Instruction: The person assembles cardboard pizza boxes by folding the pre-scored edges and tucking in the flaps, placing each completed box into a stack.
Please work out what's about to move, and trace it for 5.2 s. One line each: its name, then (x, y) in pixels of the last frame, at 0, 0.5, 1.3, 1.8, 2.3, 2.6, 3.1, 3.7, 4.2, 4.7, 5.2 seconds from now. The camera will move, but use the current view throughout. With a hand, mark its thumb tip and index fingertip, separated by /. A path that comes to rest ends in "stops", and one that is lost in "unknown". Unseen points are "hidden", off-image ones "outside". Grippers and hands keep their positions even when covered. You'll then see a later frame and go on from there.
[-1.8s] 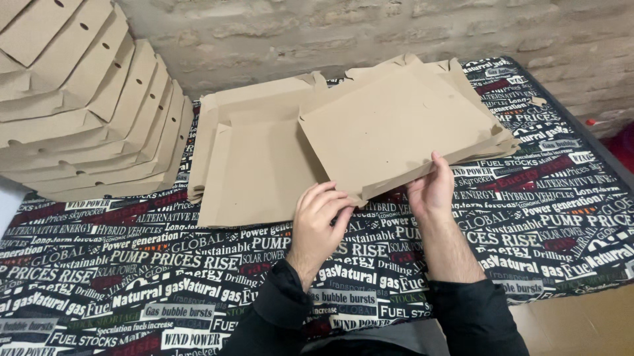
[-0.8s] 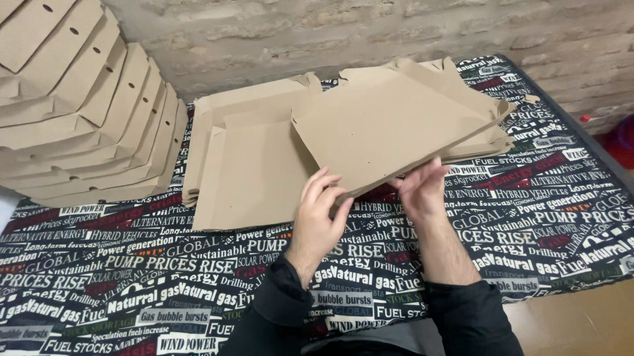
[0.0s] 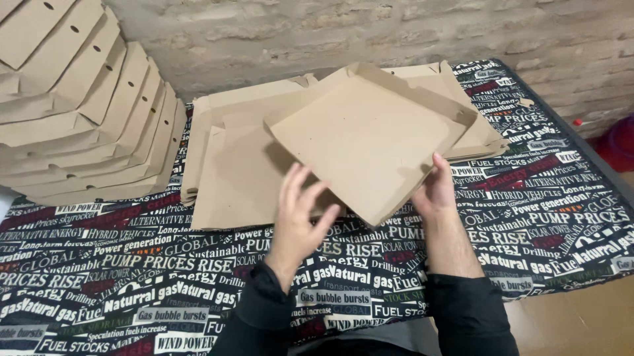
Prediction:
brown cardboard pizza box lid: (369, 141) (387, 138) (387, 128) (395, 134) (368, 149) (369, 138) (387, 131) (400, 125) (402, 121) (461, 77) (395, 54)
brown cardboard pizza box base: (248, 176) (248, 176) (248, 176) (248, 176) (248, 176) (248, 176) (248, 176) (248, 176) (248, 176) (248, 176) (272, 164)
left hand: (337, 207)/(328, 182) (361, 219)/(358, 217) (373, 207)/(369, 197) (326, 209)/(322, 204) (270, 199)/(271, 200) (268, 186)/(272, 158) (377, 220)/(374, 204) (373, 205)/(373, 202) (370, 215)/(367, 201) (227, 231)/(191, 198) (233, 232)/(201, 206)
right hand: (435, 146)/(416, 141) (439, 151)/(430, 149) (442, 152)/(428, 146) (488, 153)/(442, 133) (448, 151)/(419, 151) (446, 153)/(424, 153) (430, 151)/(418, 144) (443, 152)/(433, 145) (451, 151)/(439, 142) (474, 122)/(480, 109) (409, 85)/(411, 68)

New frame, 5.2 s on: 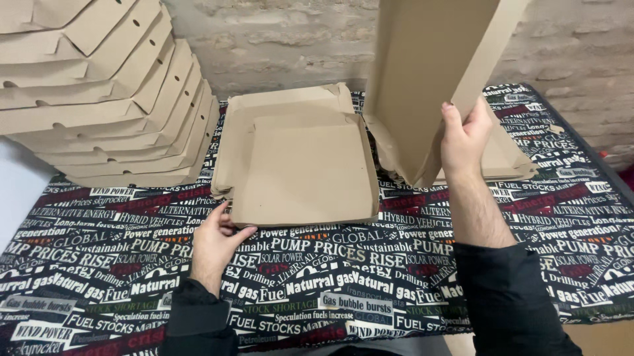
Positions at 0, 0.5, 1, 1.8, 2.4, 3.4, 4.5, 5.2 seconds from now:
brown cardboard pizza box lid: (436, 74) (347, 78) (289, 114) (289, 146) (303, 167) stops
brown cardboard pizza box base: (305, 170) (305, 169) (301, 174) (297, 197) hidden hidden hidden hidden
left hand: (255, 232)/(226, 203) (255, 230)/(240, 212) (256, 233)/(242, 217) (252, 227)/(239, 214) (248, 226)/(239, 218) (250, 233)/(243, 201) (261, 235)/(242, 199) (253, 205)/(227, 200)
right hand: (446, 105)/(450, 90) (368, 107)/(375, 81) (309, 132)/(312, 113) (304, 175)/(296, 152) (304, 221)/(288, 198) (383, 208)/(381, 199) (389, 183)/(385, 190) (372, 192)/(374, 198)

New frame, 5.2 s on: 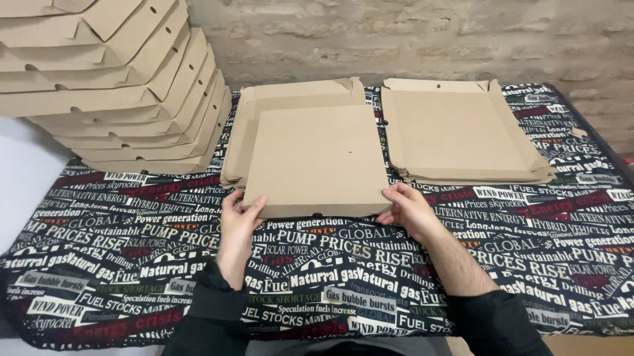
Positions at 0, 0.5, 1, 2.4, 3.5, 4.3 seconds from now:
brown cardboard pizza box lid: (317, 158) (286, 173) (119, 247) (92, 236) (108, 235) (108, 235)
brown cardboard pizza box base: (297, 94) (297, 94) (297, 94) (297, 94) (297, 94) (301, 125)
left hand: (264, 197)/(238, 191) (272, 209)/(257, 203) (79, 310)/(77, 315) (104, 260)/(94, 272) (318, 183)/(313, 173) (295, 169)/(292, 171)
right hand: (384, 189)/(385, 195) (387, 195)/(380, 204) (380, 200)/(377, 212) (378, 207)/(374, 212) stops

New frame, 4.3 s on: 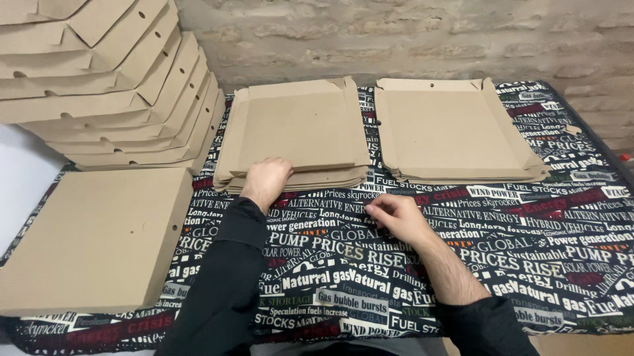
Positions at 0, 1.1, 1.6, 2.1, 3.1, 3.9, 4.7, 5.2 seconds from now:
brown cardboard pizza box base: (294, 126) (377, 157) (379, 155) (381, 156) (361, 196) (348, 184) (340, 171) (367, 159)
left hand: (290, 170)/(287, 172) (319, 222)/(314, 212) (328, 217)/(331, 211) (328, 219)/(328, 215) (283, 186)/(275, 187) (214, 188)/(265, 165) (264, 192)/(273, 187) (336, 232)/(321, 202)
right hand: (369, 208)/(368, 209) (427, 175)/(423, 184) (424, 176)/(419, 180) (423, 179)/(418, 179) (471, 174)/(420, 166) (447, 166)/(419, 164) (429, 174)/(401, 172) (424, 177)/(418, 176)

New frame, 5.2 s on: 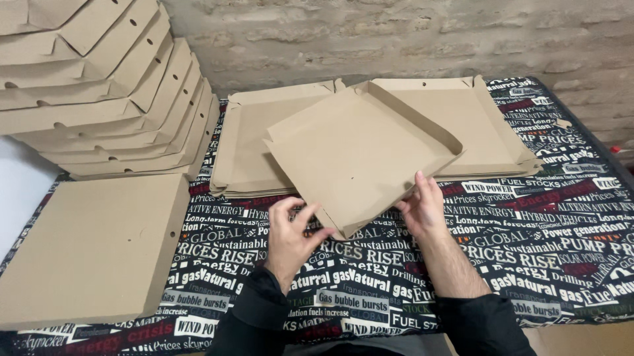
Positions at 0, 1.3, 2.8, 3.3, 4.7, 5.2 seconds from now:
brown cardboard pizza box base: (362, 158) (361, 157) (288, 183) (289, 168) (302, 159) (302, 159)
brown cardboard pizza box lid: (461, 121) (461, 121) (461, 121) (461, 121) (456, 100) (497, 138)
left hand: (334, 231)/(317, 202) (351, 239)/(354, 233) (338, 227)/(327, 229) (325, 223)/(318, 208) (356, 215)/(353, 199) (399, 175)/(402, 165)
right hand: (419, 174)/(413, 173) (418, 173)/(414, 172) (371, 197)/(368, 183) (414, 173)/(420, 163) (451, 120)/(453, 115) (437, 165)/(442, 156)

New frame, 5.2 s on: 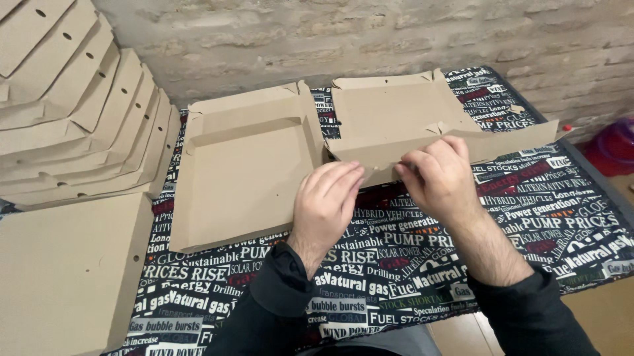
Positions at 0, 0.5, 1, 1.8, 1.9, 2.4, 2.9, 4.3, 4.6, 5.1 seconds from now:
brown cardboard pizza box lid: (431, 150) (433, 159) (372, 182) (326, 153) (334, 147) (305, 168) (312, 211) (352, 150) (352, 151) (355, 143)
left hand: (362, 180)/(363, 169) (377, 195)/(365, 173) (277, 198)/(270, 183) (218, 163)/(184, 142) (210, 170)/(204, 154) (225, 187)/(222, 181) (235, 179)/(240, 184) (327, 223)/(322, 218) (323, 220)/(321, 213) (322, 219)/(325, 212)
right hand: (399, 166)/(403, 156) (392, 178)/(394, 172) (376, 240)/(371, 224) (411, 154)/(388, 152) (400, 161)/(387, 156) (394, 180)/(364, 163) (417, 169)/(385, 169) (400, 169)/(396, 169) (397, 169)/(394, 168) (390, 172)/(390, 169)

